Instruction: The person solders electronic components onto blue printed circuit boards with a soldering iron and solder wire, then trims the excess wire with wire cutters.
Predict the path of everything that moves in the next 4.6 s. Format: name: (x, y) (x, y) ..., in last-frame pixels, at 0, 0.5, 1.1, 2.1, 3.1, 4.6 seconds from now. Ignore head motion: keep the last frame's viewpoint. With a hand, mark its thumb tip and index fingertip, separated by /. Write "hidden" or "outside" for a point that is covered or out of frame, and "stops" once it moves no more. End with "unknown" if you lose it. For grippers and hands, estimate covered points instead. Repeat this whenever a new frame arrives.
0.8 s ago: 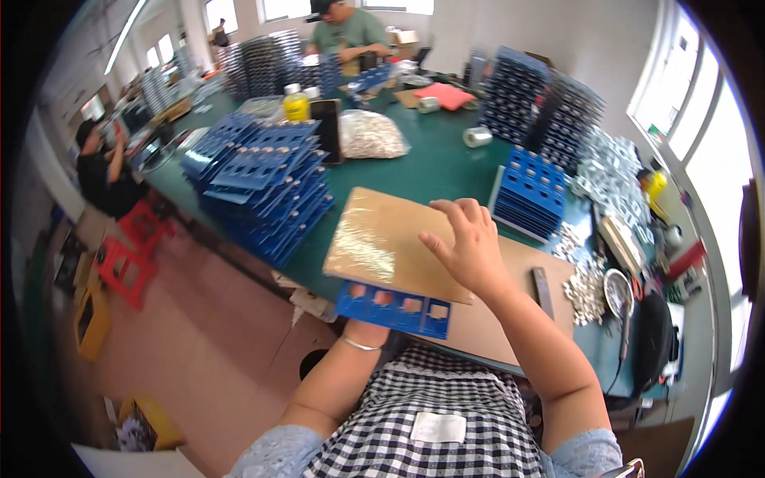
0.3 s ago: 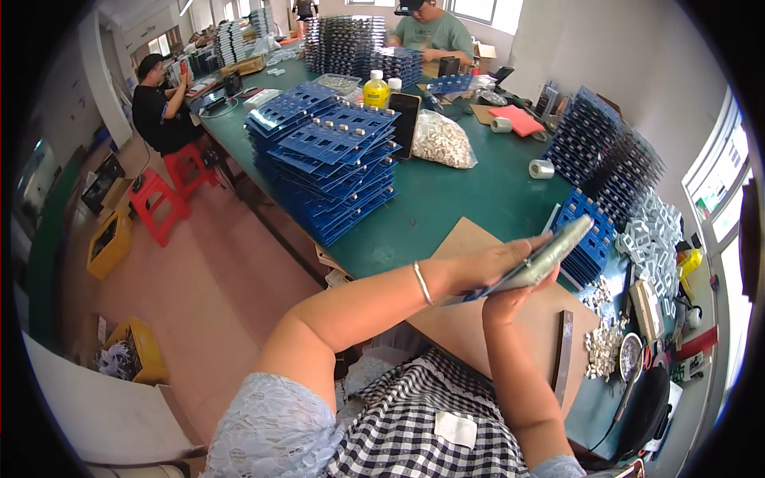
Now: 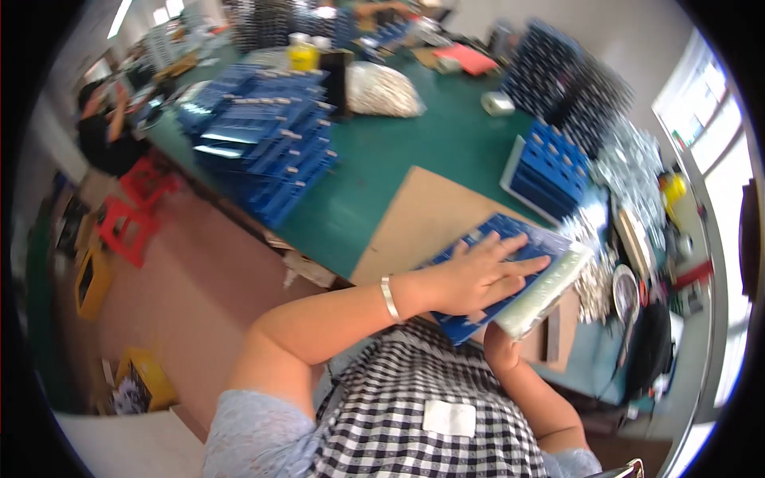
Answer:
blue circuit board panel: (493, 275) (462, 289) (461, 288) (456, 282) (457, 285) (476, 277)
tan and white foam backing pad: (532, 293) (476, 290) (476, 288) (466, 287) (469, 282) (488, 285)
flat brown metal bar: (552, 332) (552, 332) (555, 290) (503, 258) (481, 255) (490, 263)
left hand: (521, 287)/(541, 264) (480, 327)/(507, 316) (480, 331)/(508, 318) (464, 330)/(490, 320) (449, 294)/(452, 282) (461, 330)/(466, 310)
right hand: (504, 314)/(521, 281) (490, 354)/(471, 347) (543, 333)/(556, 316) (487, 287)/(491, 253) (476, 291)/(484, 254) (473, 321)/(475, 303)

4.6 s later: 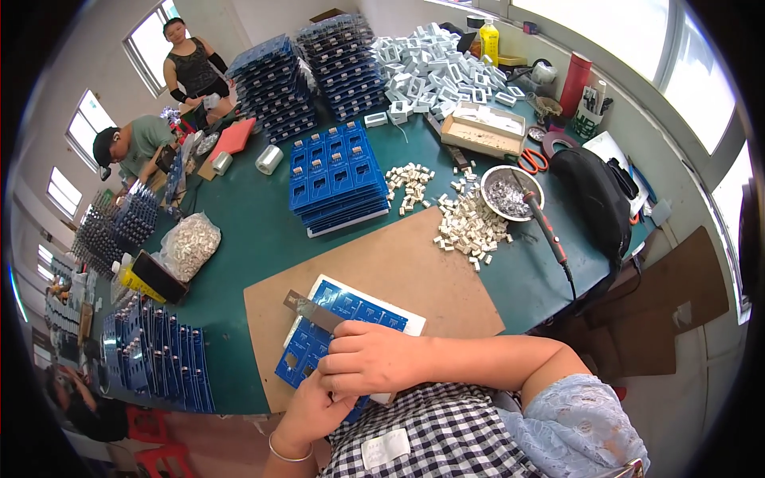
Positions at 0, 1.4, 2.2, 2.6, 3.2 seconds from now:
grey and red soldering iron: (541, 220) (549, 223) (662, 105) (392, 318) (406, 317)
left hand: (359, 391)/(352, 371) outside (265, 380)/(262, 373) (377, 387)/(368, 381) (380, 390)/(373, 385)
right hand: (346, 390)/(328, 382) (569, 230)/(558, 235) (692, 155)/(679, 117) (389, 387)/(396, 370) (393, 363)/(401, 360)

